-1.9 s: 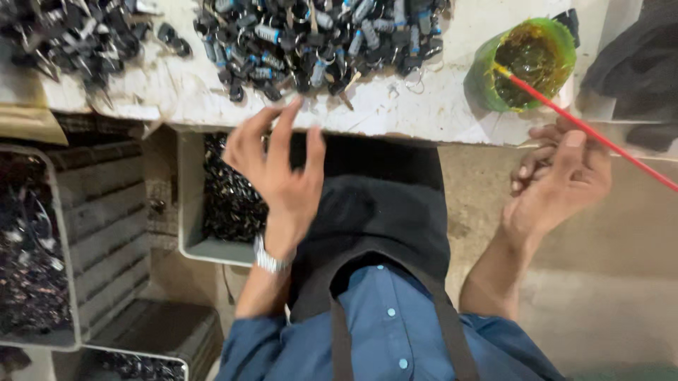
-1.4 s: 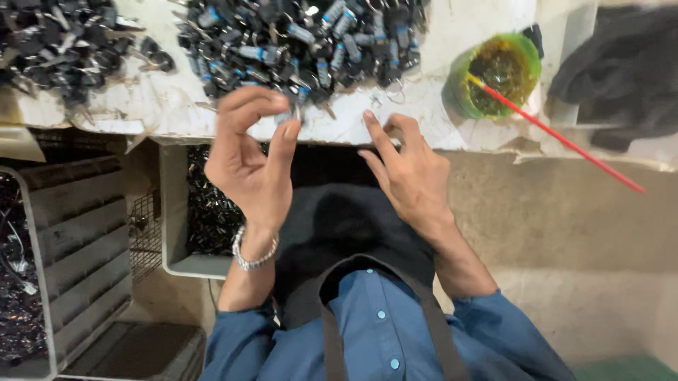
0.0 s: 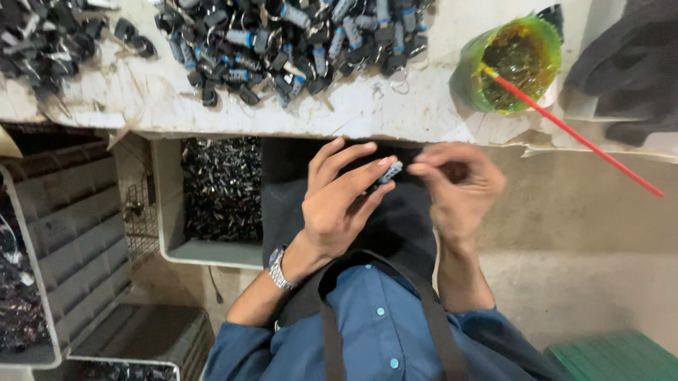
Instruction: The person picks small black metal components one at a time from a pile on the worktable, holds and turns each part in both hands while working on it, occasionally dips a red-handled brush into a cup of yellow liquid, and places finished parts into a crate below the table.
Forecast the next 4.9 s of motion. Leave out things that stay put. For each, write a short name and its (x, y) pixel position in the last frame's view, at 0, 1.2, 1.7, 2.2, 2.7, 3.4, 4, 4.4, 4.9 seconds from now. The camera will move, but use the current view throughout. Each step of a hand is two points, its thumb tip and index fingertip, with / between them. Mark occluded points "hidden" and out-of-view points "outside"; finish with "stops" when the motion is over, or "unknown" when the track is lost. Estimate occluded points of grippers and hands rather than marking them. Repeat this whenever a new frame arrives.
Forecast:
red-handled brush: (572, 132) (561, 159) (577, 126) (577, 126) (577, 126) (578, 133) (501, 169) (499, 174) (574, 130)
grey and blue lock cylinder with keys: (388, 175) (360, 160) hidden hidden hidden hidden hidden hidden hidden
grey and blue lock cylinder with keys: hidden hidden hidden (303, 106) (385, 163) (379, 151) (392, 154) (389, 153) hidden
left hand: (388, 184)/(382, 162) (355, 171)/(341, 152) (303, 93)/(288, 72) (307, 123)/(287, 107) (384, 170)/(371, 157) (378, 165)/(375, 139) (398, 164)/(387, 146) (395, 160)/(382, 145) (307, 149)/(290, 132)
right hand: (427, 158)/(441, 156) (596, 178)/(576, 166) (439, 141)/(438, 135) (384, 154)/(385, 147) (396, 164)/(404, 157) (581, 148)/(580, 128) (537, 181)/(515, 169) (536, 184)/(514, 173) (564, 135)/(540, 127)

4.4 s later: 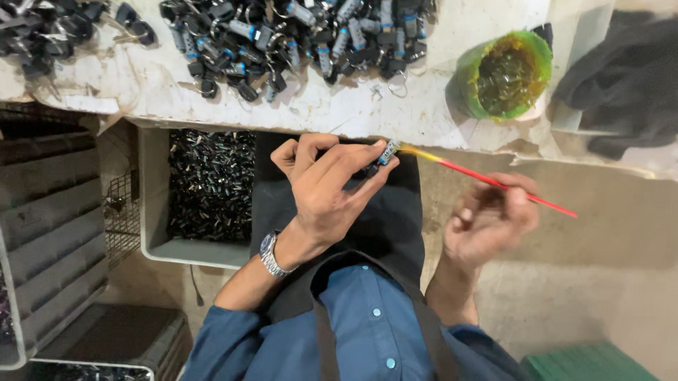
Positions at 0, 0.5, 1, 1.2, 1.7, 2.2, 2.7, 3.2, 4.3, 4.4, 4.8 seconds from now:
red-handled brush: (488, 181) (559, 142) (565, 143) (565, 143) (565, 143) (565, 143) (565, 143) (564, 144) (515, 168) (561, 167) (565, 135)
grey and blue lock cylinder with keys: hidden hidden hidden (308, 51) (317, 72) (382, 177) (391, 173) (399, 175) (394, 152) (389, 152) hidden
left hand: (390, 162)/(379, 146) (303, 147)/(288, 129) (318, 65)/(306, 54) (324, 60)/(304, 52) (324, 89)/(311, 71) (370, 170)/(387, 165) (379, 179)/(385, 168) (392, 188)/(399, 159) (389, 167)/(387, 139) (378, 169)/(374, 142) (318, 120)/(302, 96)
right hand: (522, 192)/(502, 181) (550, 147)/(527, 139) (357, 145)/(374, 95) (365, 151)/(375, 110) (397, 162)/(400, 155) (398, 169)/(410, 163) (401, 175)/(413, 167) (552, 153)/(550, 138) (561, 187)/(535, 181) (594, 185)/(557, 176) (489, 135)/(482, 135)

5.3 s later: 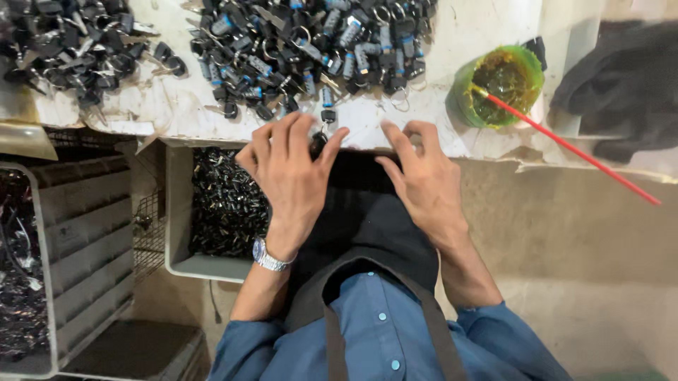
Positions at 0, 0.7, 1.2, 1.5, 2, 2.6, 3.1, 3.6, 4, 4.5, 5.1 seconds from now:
grey and blue lock cylinder with keys: (327, 103) (333, 142) (314, 148) (332, 163) (357, 174) (353, 183) (349, 181) (349, 160) (358, 154) (378, 156) (389, 185)
left hand: (341, 133)/(315, 121) (328, 153)/(329, 131) (319, 159)/(308, 137) (336, 175)/(324, 154) (360, 190)/(349, 166) (358, 198)/(348, 176) (348, 195)/(344, 170) (352, 174)/(346, 150) (362, 164)/(351, 140) (379, 168)/(379, 141) (389, 182)/(385, 158)
right hand: (380, 162)/(386, 128) (412, 164)/(406, 154) (366, 161)/(363, 147) (349, 165)/(347, 155) (376, 158)/(373, 152) (401, 137)/(404, 131) (435, 132)/(441, 121) (415, 124)/(412, 114) (401, 130)/(401, 125) (407, 153)/(409, 145) (407, 164)/(406, 162)

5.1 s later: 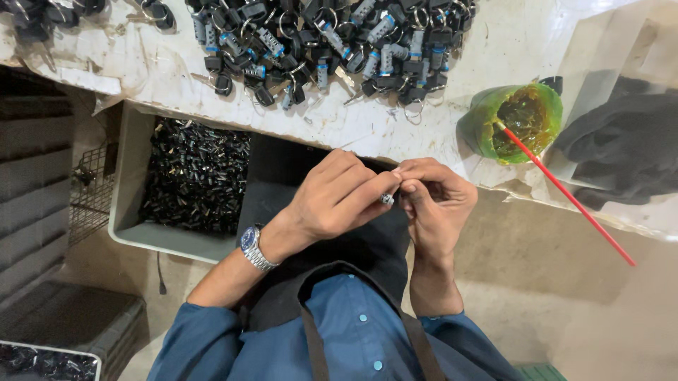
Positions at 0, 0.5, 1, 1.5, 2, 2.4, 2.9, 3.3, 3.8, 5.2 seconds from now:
red-handled brush: (565, 193) (565, 193) (565, 193) (565, 193) (555, 207) (495, 206) (552, 172) (575, 186) stops
grey and blue lock cylinder with keys: (387, 197) (380, 157) (394, 181) (399, 182) (407, 167) (408, 168) hidden hidden hidden hidden
grey and blue lock cylinder with keys: hidden hidden hidden hidden hidden hidden hidden (315, 82) (315, 116) (392, 187)
left hand: (388, 194)/(392, 171) (385, 163)/(385, 139) (394, 193)/(397, 164) (394, 191)/(400, 168) (403, 180)/(404, 155) (407, 182)/(406, 157) (296, 145)/(281, 121) (331, 92)/(307, 66) (334, 123)/(314, 98) (384, 191)/(384, 185)
right hand: (407, 177)/(407, 174) (445, 187)/(440, 180) (403, 181)/(413, 175) (456, 182)/(463, 182) (579, 232)/(564, 215) (521, 226)/(511, 214) (533, 187)/(520, 180) (393, 171)/(401, 156) (381, 172)/(386, 162) (398, 191)/(412, 186)

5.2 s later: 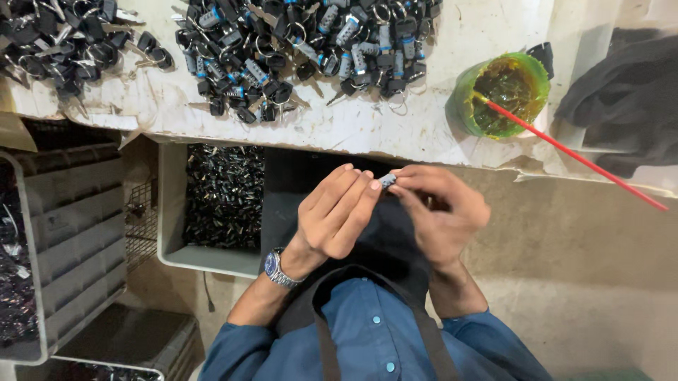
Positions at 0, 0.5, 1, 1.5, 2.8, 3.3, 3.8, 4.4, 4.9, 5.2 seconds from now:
red-handled brush: (569, 151) (584, 170) (501, 185) (553, 142) (573, 151) stops
grey and blue lock cylinder with keys: (386, 182) (376, 164) (386, 164) (246, 156) hidden hidden hidden hidden hidden hidden
left hand: (378, 187)/(373, 179) (373, 172)/(367, 150) (386, 176)/(377, 152) (274, 166)/(249, 149) (382, 188)/(374, 165) (387, 188)/(386, 171) (374, 175)/(369, 157) (374, 180)/(370, 164) (374, 185)/(374, 169) (382, 186)/(384, 170)
right hand: (396, 186)/(407, 179) (610, 191)/(579, 173) (547, 201)/(529, 190) (569, 164)/(551, 151) (398, 170)/(402, 165) (406, 176)/(415, 172) (404, 159)/(412, 144) (394, 173)/(401, 166) (397, 176)/(403, 171) (402, 175)/(407, 169)

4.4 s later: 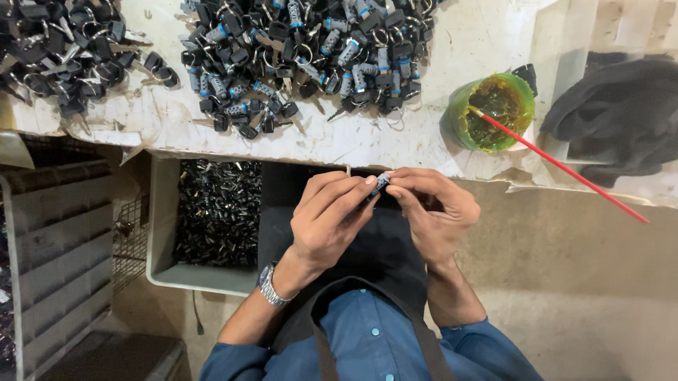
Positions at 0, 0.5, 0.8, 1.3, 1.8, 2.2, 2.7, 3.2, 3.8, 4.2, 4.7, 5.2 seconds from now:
red-handled brush: (557, 164) (557, 164) (557, 164) (557, 164) (557, 164) (560, 163) (508, 199) (493, 202) (541, 153) hidden hidden hidden
small white earbud case: (522, 136) (522, 136) (522, 136) (522, 136) (522, 136) (522, 136) (522, 136) (522, 136) (451, 146) (416, 151) (375, 157) (279, 151)
left hand: (373, 194)/(370, 179) (373, 198)/(374, 183) (380, 200)/(384, 184) (381, 203)/(377, 184) (383, 205)/(380, 188) (377, 200)/(371, 180) (389, 192)/(381, 171) (387, 197)/(380, 175) (264, 189)/(255, 176) (327, 198)/(327, 185) (342, 204)/(342, 179) (253, 198)/(245, 170)
right hand: (391, 187)/(398, 180) (394, 190)/(400, 185) (399, 189)/(403, 183) (410, 187)/(412, 179) (400, 193)/(409, 189) (565, 185)/(560, 164) (568, 214)/(542, 207) (557, 215)/(529, 211) (497, 147)/(517, 138) (372, 160)/(374, 141) (372, 169)/(363, 148) (346, 90)/(330, 97)

